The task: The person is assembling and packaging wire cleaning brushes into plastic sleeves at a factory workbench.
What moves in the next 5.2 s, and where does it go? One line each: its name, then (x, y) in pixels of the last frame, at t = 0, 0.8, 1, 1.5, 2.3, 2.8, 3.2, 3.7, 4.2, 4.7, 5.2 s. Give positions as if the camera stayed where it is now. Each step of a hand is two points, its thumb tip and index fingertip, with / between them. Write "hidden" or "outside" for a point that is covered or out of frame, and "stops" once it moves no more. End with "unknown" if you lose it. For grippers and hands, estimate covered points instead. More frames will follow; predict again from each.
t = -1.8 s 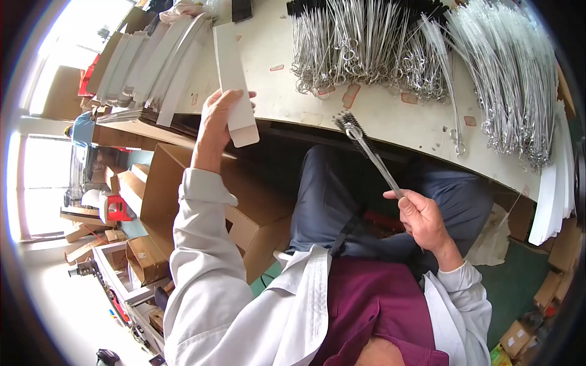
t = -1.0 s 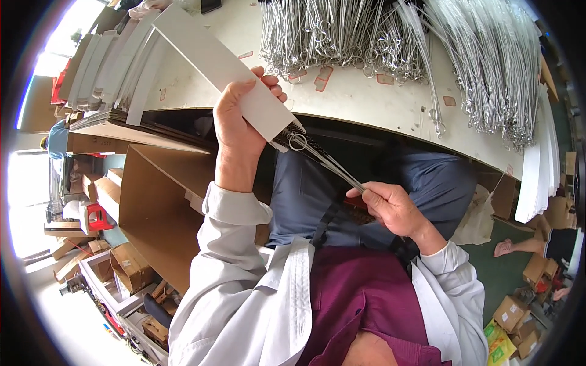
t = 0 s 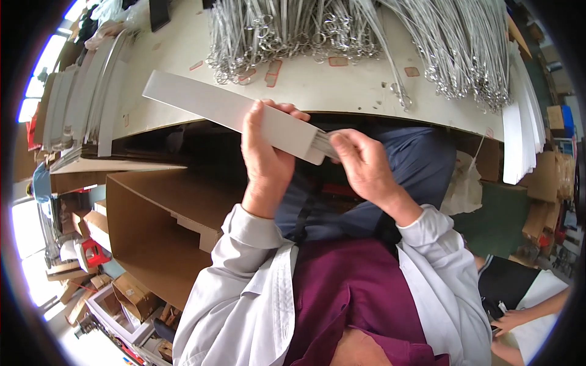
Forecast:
long white cardboard box: (233, 113) (283, 178) (293, 178) (311, 177) (323, 177) (328, 183) (328, 184) (331, 183) (328, 186) (320, 182) (234, 173)
bunch of mixed wire brushes: (322, 144) (348, 152) (339, 149) (333, 152) hidden hidden hidden hidden hidden hidden hidden
left hand: (256, 105)/(272, 104) (302, 185)/(310, 146) (312, 182)/(311, 146) (320, 186)/(307, 152) (333, 190)/(323, 147) (334, 194)/(332, 163) (333, 190)/(322, 161) (333, 193)/(325, 165) (335, 194)/(322, 165) (329, 190)/(315, 163) (239, 188)/(230, 174)
right hand: (332, 138)/(330, 143) (332, 149)/(336, 137) (344, 150)/(346, 137) (342, 160)/(342, 139) (344, 169)/(329, 160) (341, 172)/(339, 163) (333, 173)/(333, 169) (340, 167)/(341, 172) (337, 176)/(335, 171) (326, 184)/(325, 162) (339, 124)/(339, 110)

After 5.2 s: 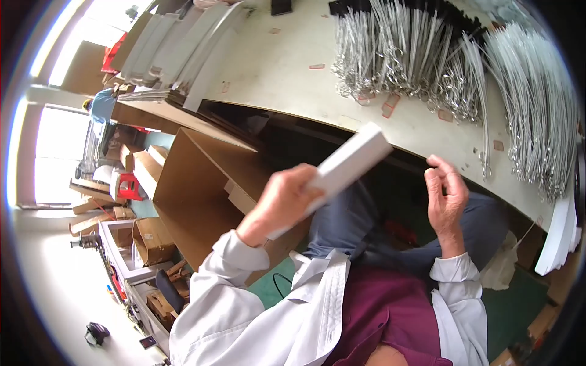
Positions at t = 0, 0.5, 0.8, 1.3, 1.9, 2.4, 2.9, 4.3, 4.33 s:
long white cardboard box: (330, 178) (214, 68) (210, 62) (227, 64) stops
long white cardboard box: hidden hidden hidden hidden hidden (559, 214) (560, 214) (454, 159) (446, 158)
left hand: (324, 193)/(319, 177) (218, 80)/(213, 78) (208, 77)/(207, 67) (256, 77)/(254, 64) (421, 154)/(431, 145) (433, 139)/(437, 131) (433, 138)/(436, 131) (446, 178)/(479, 147) (441, 181)/(474, 149)
right hand: (429, 171)/(433, 159) (437, 147)/(438, 144) (438, 147)/(439, 146) (435, 153)/(437, 149) (520, 217)/(530, 214) (542, 246)/(557, 245) (544, 248)/(557, 246) (462, 211)/(480, 186) (459, 209)/(476, 184)

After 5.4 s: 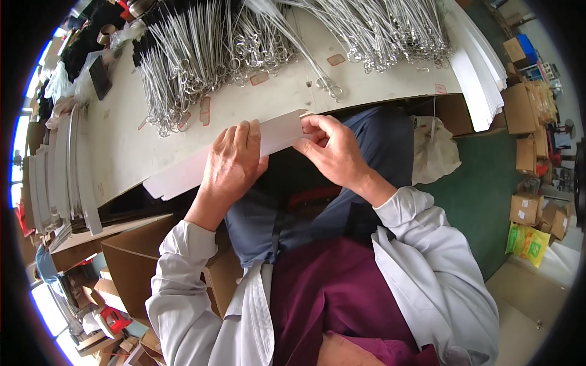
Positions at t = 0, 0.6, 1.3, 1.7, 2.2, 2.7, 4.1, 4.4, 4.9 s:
long white cardboard box: (229, 154) (231, 154) (232, 157) (231, 139) (233, 127) (230, 115) (251, 168) (264, 173) (273, 187)
left hand: (258, 154)/(255, 120) (259, 159)/(258, 124) (267, 155)/(265, 119) (243, 155)/(235, 117) (230, 146)/(218, 111) (220, 135)/(206, 109) (263, 184)/(250, 149) (274, 190)/(254, 160) (294, 192)/(273, 154)
right hand: (296, 141)/(302, 125) (296, 126)/(293, 137) (286, 148)/(271, 114) (288, 140)/(272, 106) (273, 129)/(259, 98) (262, 116)/(250, 89) (285, 156)/(266, 141) (297, 164)/(300, 137) (289, 172)/(290, 176)

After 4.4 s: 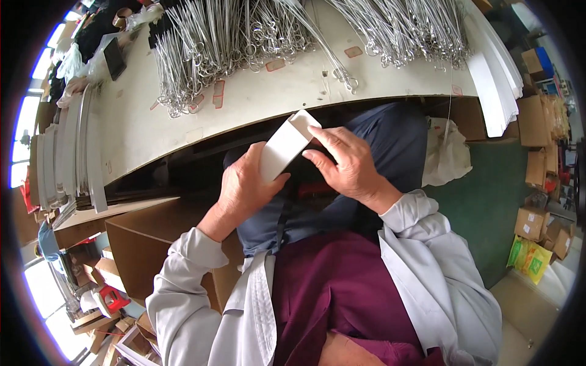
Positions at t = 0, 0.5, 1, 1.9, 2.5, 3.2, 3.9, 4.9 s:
long white cardboard box: (275, 160) (283, 175) (288, 180) (295, 185) (297, 186) (292, 185) (136, 155) (134, 130)
left hand: (283, 179)/(266, 147) (303, 182)/(285, 142) (302, 182)/(291, 153) (312, 188)/(287, 160) (310, 189)/(292, 171) (301, 189)/(285, 170) (141, 122)/(124, 132) (319, 70)/(314, 53)
right hand: (308, 153)/(313, 126) (300, 161)/(300, 165) (299, 171)/(305, 173) (298, 171)/(298, 172) (301, 170)/(303, 172) (297, 178)/(292, 163) (348, 75)/(358, 62) (334, 61)/(328, 77)

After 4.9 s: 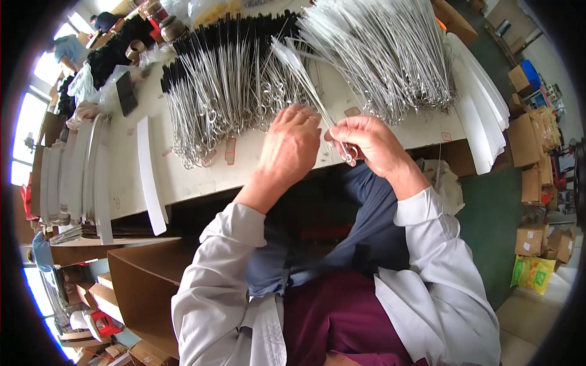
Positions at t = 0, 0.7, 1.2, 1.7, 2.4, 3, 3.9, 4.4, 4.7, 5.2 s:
bunch of white-bristled wire brushes: (316, 101) (373, 117) (376, 125) (372, 128) (373, 120) (359, 115) (282, 104) (252, 96) (252, 94) (206, 71)
left hand: (320, 132)/(316, 115) (333, 151)/(330, 141) (335, 178)/(343, 185) (327, 183)/(340, 172) (321, 181)/(329, 192) (330, 196)/(333, 205) (190, 110)/(189, 108) (210, 101)/(203, 114) (193, 96)/(194, 105) (187, 84)/(190, 89)
right hand: (335, 126)/(329, 141) (364, 158)/(355, 164) (354, 156)/(348, 161) (351, 153)/(346, 155) (349, 152)/(341, 152) (351, 137)/(333, 138) (289, 133)/(276, 144) (264, 122)/(253, 137) (262, 118)/(252, 132) (209, 81)/(202, 95)

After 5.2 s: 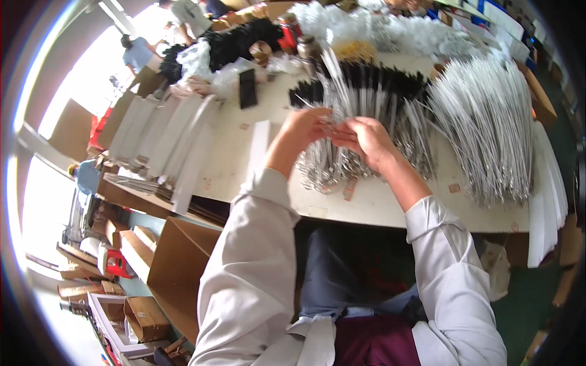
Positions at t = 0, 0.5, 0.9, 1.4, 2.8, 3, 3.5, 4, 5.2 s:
bunch of white-bristled wire brushes: (346, 105) (354, 104) (352, 103) (362, 94) (357, 216) (359, 215) (354, 227) (364, 211) (363, 212)
bunch of black-bristled wire brushes: (328, 117) (322, 100) (324, 116) (296, 127) (363, 241) (364, 241) (371, 261) (378, 258) (369, 233)
left hand: (322, 109)/(323, 114) (334, 111)/(334, 117) (331, 138)/(334, 141) (302, 167)/(309, 170) (317, 210)/(321, 212) (319, 202)/(322, 199) (343, 232)/(351, 223) (357, 228)/(361, 222) (333, 184)/(336, 180)
right hand: (347, 116)/(337, 126) (350, 111)/(341, 119) (346, 112)/(338, 121) (358, 109)/(347, 118) (373, 243)/(368, 253) (374, 244)/(368, 252) (373, 254)/(363, 260) (376, 247)/(365, 251) (381, 248)/(367, 253)

